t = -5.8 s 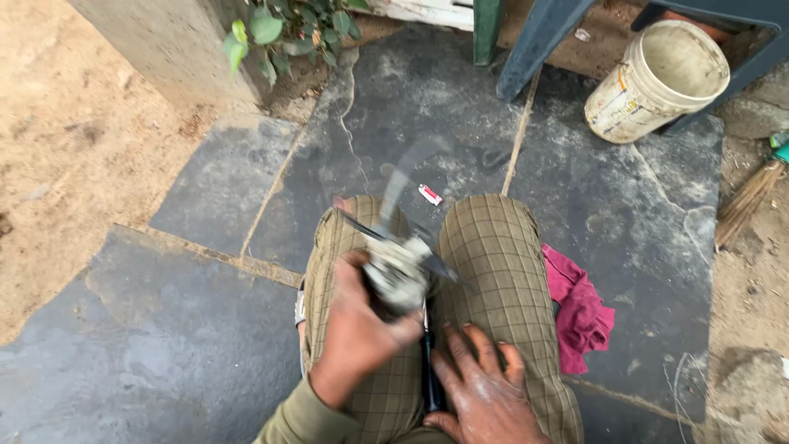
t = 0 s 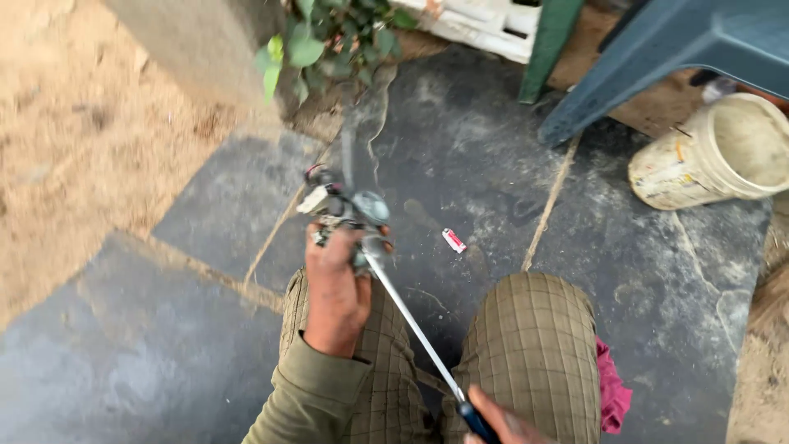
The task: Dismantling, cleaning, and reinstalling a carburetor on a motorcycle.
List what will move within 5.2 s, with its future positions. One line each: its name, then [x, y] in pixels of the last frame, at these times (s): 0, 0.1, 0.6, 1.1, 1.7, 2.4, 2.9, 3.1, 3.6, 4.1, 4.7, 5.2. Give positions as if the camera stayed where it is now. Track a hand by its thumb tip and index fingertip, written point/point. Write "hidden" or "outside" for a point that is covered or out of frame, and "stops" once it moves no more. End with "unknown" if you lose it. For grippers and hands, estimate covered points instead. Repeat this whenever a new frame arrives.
metal carburetor with grey hose: [355, 224] [352, 218] [339, 229] [296, 244] [296, 240] [318, 239] [384, 244] [383, 238] [383, 233] [388, 232] [398, 228] [461, 316]
long screwdriver with blue handle: [432, 354] [427, 338] [426, 327] [390, 339] [383, 343] [403, 357] [457, 369] [467, 383] [473, 383] [481, 383] [573, 330] [719, 330]
left hand: [356, 222]/[349, 202] [339, 213]/[346, 198] [303, 219]/[349, 192] [256, 241]/[313, 200] [257, 238]/[303, 204] [288, 243]/[318, 206] [373, 244]/[402, 221] [374, 242]/[407, 218] [368, 239]/[407, 216] [383, 244]/[415, 221] [436, 247]/[384, 207] [476, 339]/[431, 283]
right hand: [476, 418]/[477, 404] [479, 393]/[478, 409] [463, 396]/[470, 380] [427, 409]/[431, 385] [421, 419]/[418, 386] [432, 429]/[437, 392] outside/[497, 416] outside/[503, 417] outside/[509, 423] outside/[520, 438] [580, 419]/[571, 376] [681, 412]/[658, 376]

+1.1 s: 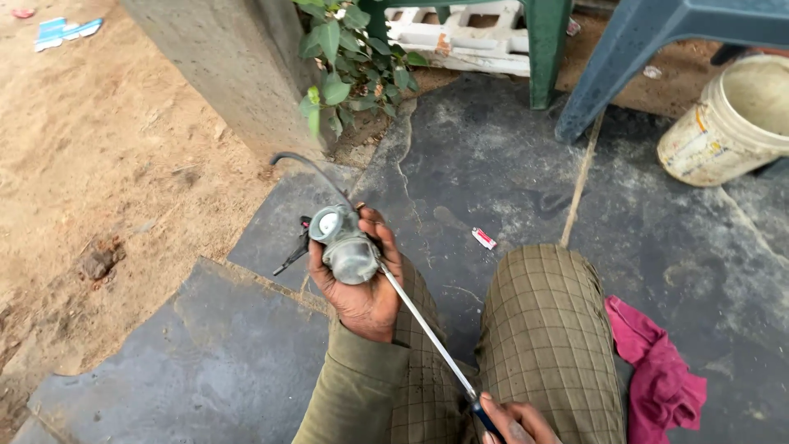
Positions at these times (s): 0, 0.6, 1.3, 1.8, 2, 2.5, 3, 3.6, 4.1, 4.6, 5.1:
metal carburetor with grey hose: [341, 245] [341, 242] [359, 239] [415, 238] [413, 231] [413, 226] [417, 223] [426, 220] [492, 293] [476, 277] [464, 264]
long screwdriver with blue handle: [441, 352] [432, 349] [451, 358] [505, 365] [517, 379] [523, 378] [535, 385] [637, 332] outside [722, 298] [734, 289]
left hand: [309, 243]/[353, 208] [310, 241]/[345, 212] [334, 242]/[358, 213] [405, 237]/[431, 217] [405, 232]/[434, 213] [399, 230]/[434, 210] [411, 231]/[440, 213] [460, 232]/[412, 205] [510, 316]/[459, 264] [581, 337]/[564, 302] [468, 284]/[430, 245]
right hand: [486, 424]/[487, 397] [477, 426]/[470, 391] [487, 430]/[488, 391] outside/[552, 410] outside/[559, 412] outside/[566, 416] outside/[585, 442] [662, 430]/[645, 385] [779, 408]/[739, 366] [712, 369]/[687, 336] unknown

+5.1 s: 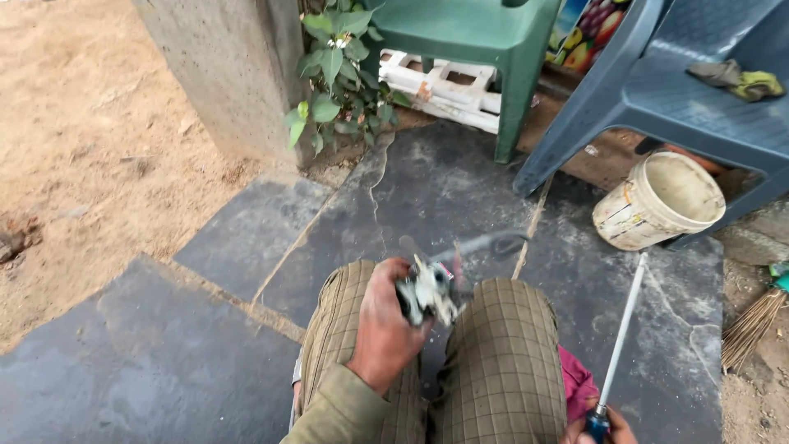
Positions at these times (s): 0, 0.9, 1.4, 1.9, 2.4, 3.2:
metal carburetor with grey hose: [432, 292] [440, 334] [439, 362] [465, 384] [451, 378] [451, 395]
long screwdriver with blue handle: [653, 340] [686, 313] [660, 304] [575, 267] [785, 342] hidden
left hand: [432, 312]/[403, 270] [456, 341]/[412, 308] [461, 366]/[415, 327] [470, 391]/[449, 348] [451, 387]/[441, 349] [407, 375]/[426, 378]

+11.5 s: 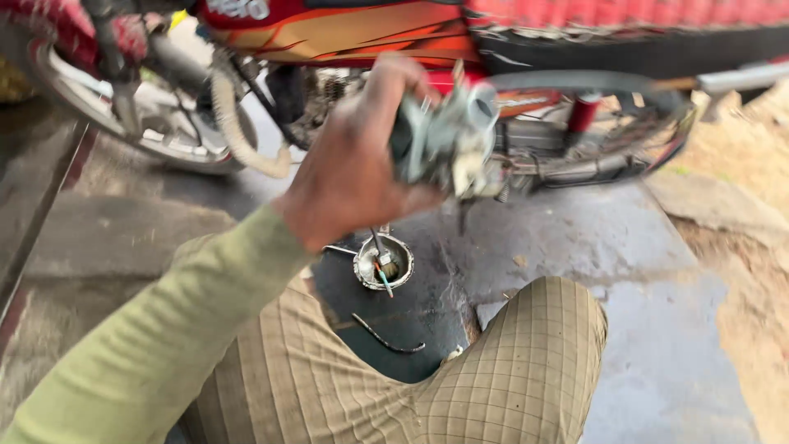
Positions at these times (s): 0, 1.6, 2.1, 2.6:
metal carburetor with grey hose: [449, 138] [202, 308] [125, 313] [193, 296]
left hand: [454, 183]/[415, 96] [231, 313]/[171, 286] [152, 276]/[132, 275] [236, 296]/[160, 280]

